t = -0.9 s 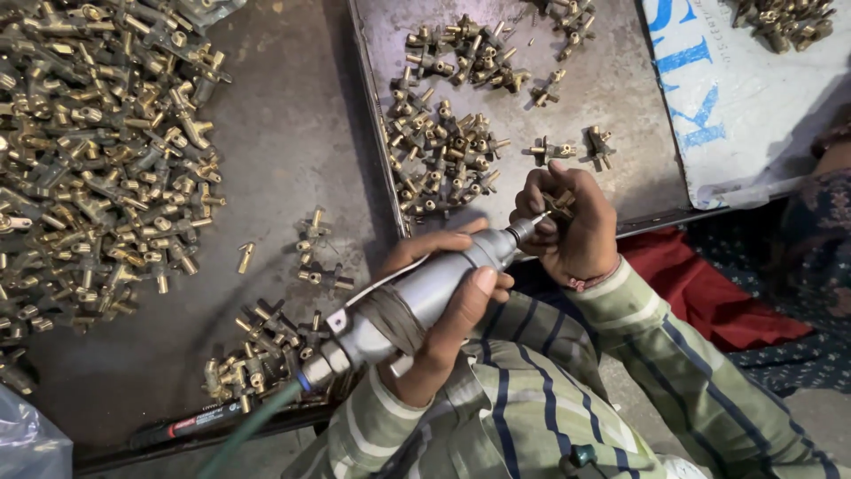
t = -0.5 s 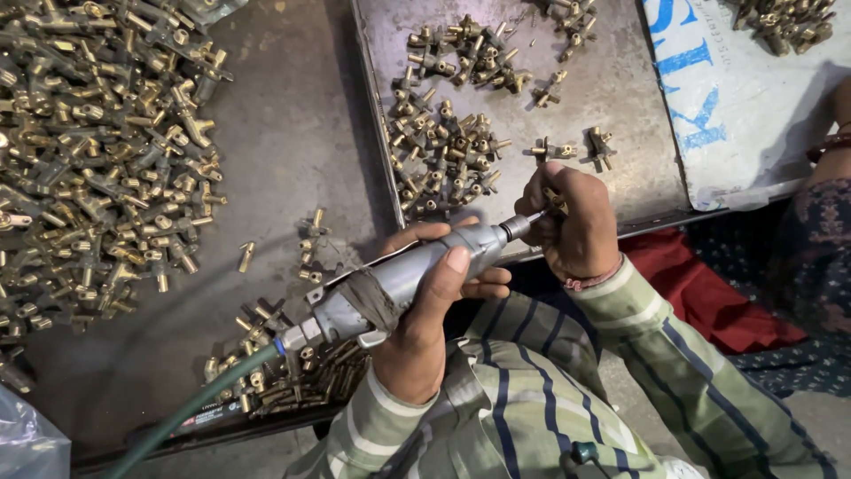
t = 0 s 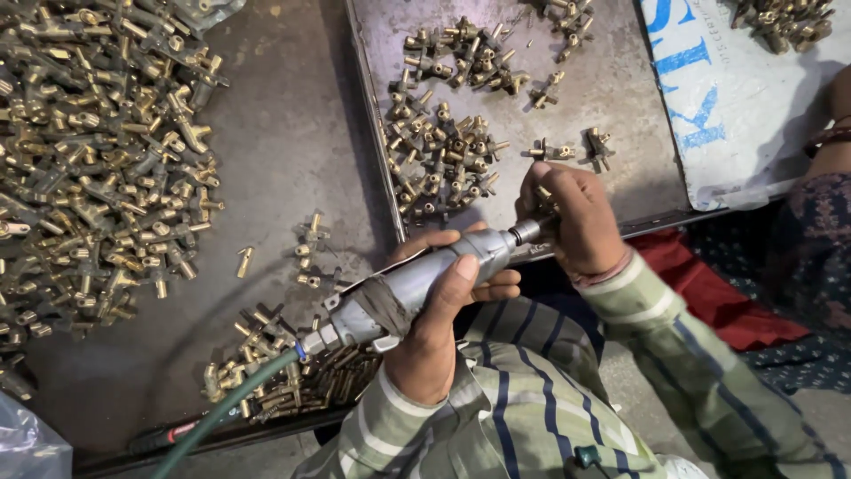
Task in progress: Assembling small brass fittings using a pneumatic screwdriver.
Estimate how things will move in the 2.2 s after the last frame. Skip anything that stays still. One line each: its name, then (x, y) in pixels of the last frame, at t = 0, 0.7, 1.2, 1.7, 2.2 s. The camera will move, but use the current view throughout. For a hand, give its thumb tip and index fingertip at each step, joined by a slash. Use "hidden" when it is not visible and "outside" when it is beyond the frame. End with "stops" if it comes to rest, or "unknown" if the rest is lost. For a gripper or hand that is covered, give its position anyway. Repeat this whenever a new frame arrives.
silver pneumatic screwdriver: (415, 285) (423, 311) (418, 304) (417, 292) (417, 306)
left hand: (464, 268)/(452, 231) (495, 288)/(472, 243) (483, 282)/(461, 237) (477, 271)/(459, 229) (486, 283)/(465, 241)

